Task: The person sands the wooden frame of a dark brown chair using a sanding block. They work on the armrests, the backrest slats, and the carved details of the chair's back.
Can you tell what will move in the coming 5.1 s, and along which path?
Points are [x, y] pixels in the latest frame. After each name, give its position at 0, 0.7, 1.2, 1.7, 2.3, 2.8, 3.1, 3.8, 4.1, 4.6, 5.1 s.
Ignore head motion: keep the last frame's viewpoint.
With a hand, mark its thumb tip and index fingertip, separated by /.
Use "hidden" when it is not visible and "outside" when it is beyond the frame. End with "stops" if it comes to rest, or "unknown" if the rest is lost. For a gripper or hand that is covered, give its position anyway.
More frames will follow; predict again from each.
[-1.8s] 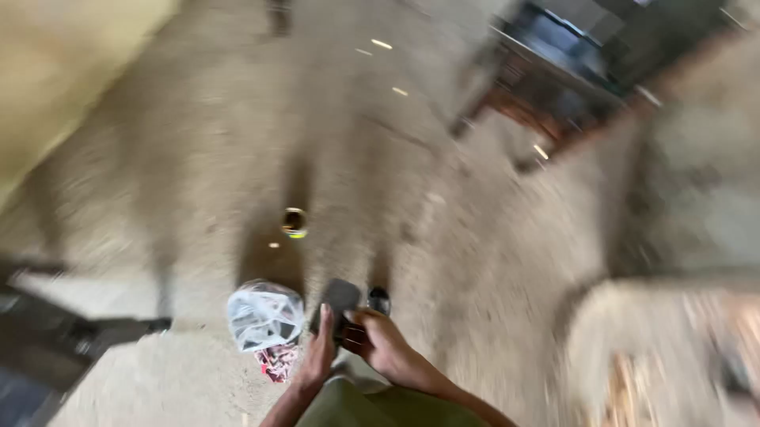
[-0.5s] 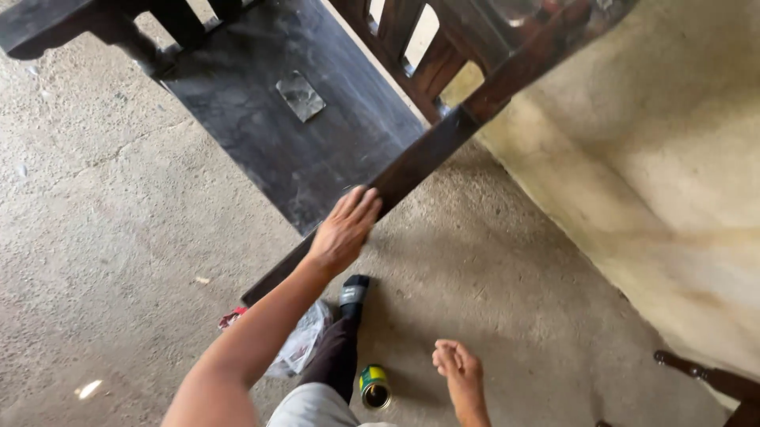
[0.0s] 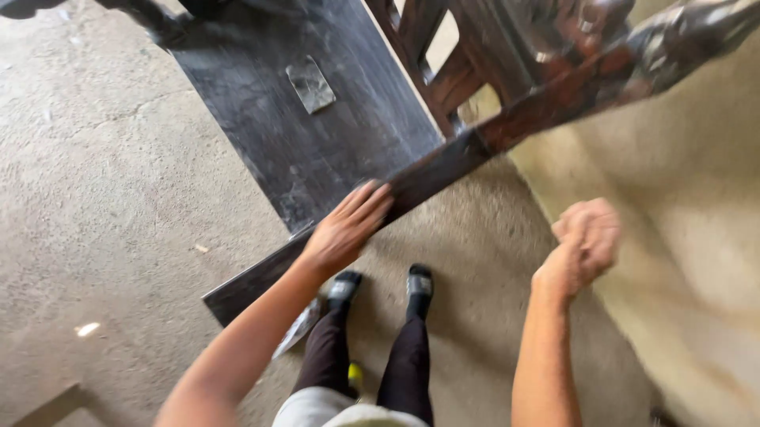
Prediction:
dark folded sandpaper block: hidden [400, 184] [399, 181] [510, 106] [491, 119] [522, 121] [516, 119] [512, 92] [493, 81] [493, 95] [492, 108]
left hand: [362, 233]/[387, 196] [401, 204]/[414, 168] [431, 206]/[433, 178] [519, 119]/[496, 96] [492, 121]/[480, 110] [537, 131]/[510, 110] [522, 133]/[502, 115] [511, 96]/[491, 79] [497, 87]/[480, 72] [494, 122]/[497, 122] [480, 107]/[496, 104]
right hand: [587, 210]/[586, 210] [639, 35]/[596, 15] [653, 36]/[608, 4] outside outside outside outside outside outside outside outside

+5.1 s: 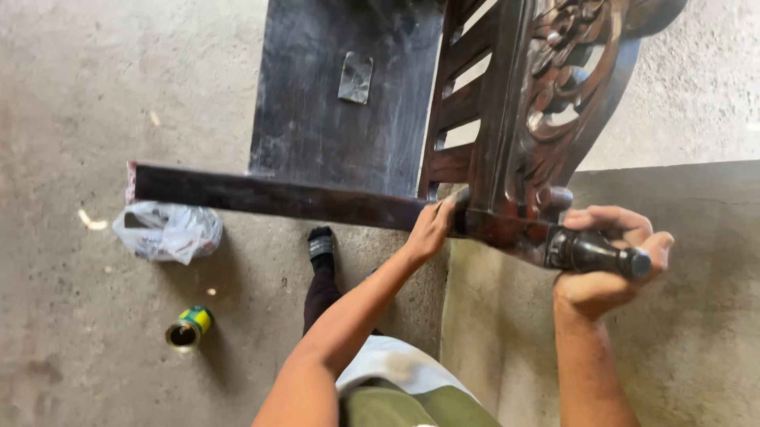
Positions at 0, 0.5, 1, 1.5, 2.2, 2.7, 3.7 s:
dark folded sandpaper block: [461, 202] [476, 196] [495, 189] [519, 181] [576, 228] [536, 232] [473, 155]
left hand: [454, 195]/[465, 201] [463, 185]/[466, 199] [460, 186]/[470, 202] [513, 199]/[519, 165] [558, 263]/[569, 221] [528, 262]/[534, 225] [473, 169]/[469, 150]
right hand: [674, 246]/[602, 219] [672, 259]/[603, 234] [669, 251]/[600, 231] [655, 212]/[598, 209] [625, 193]/[592, 196] [627, 196]/[594, 198] [577, 66]/[617, 33]

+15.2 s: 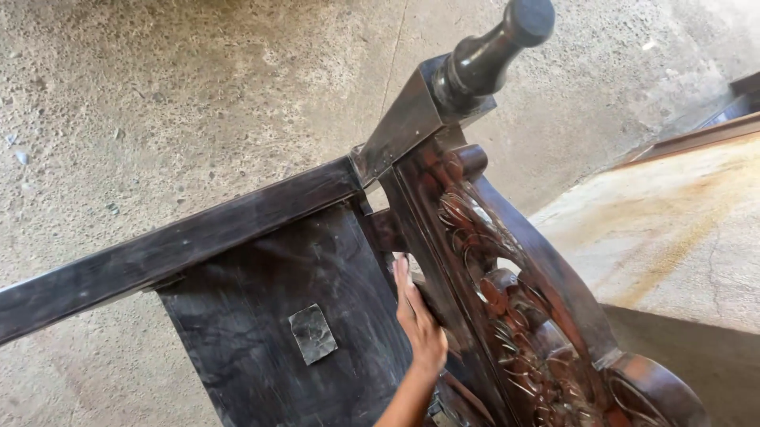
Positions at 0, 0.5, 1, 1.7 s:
dark folded sandpaper block: [414, 273] [411, 290] [443, 340] [473, 367]
left hand: [412, 289]/[405, 260] [417, 303]/[403, 278] [442, 345]/[424, 319] [481, 391]/[459, 353]

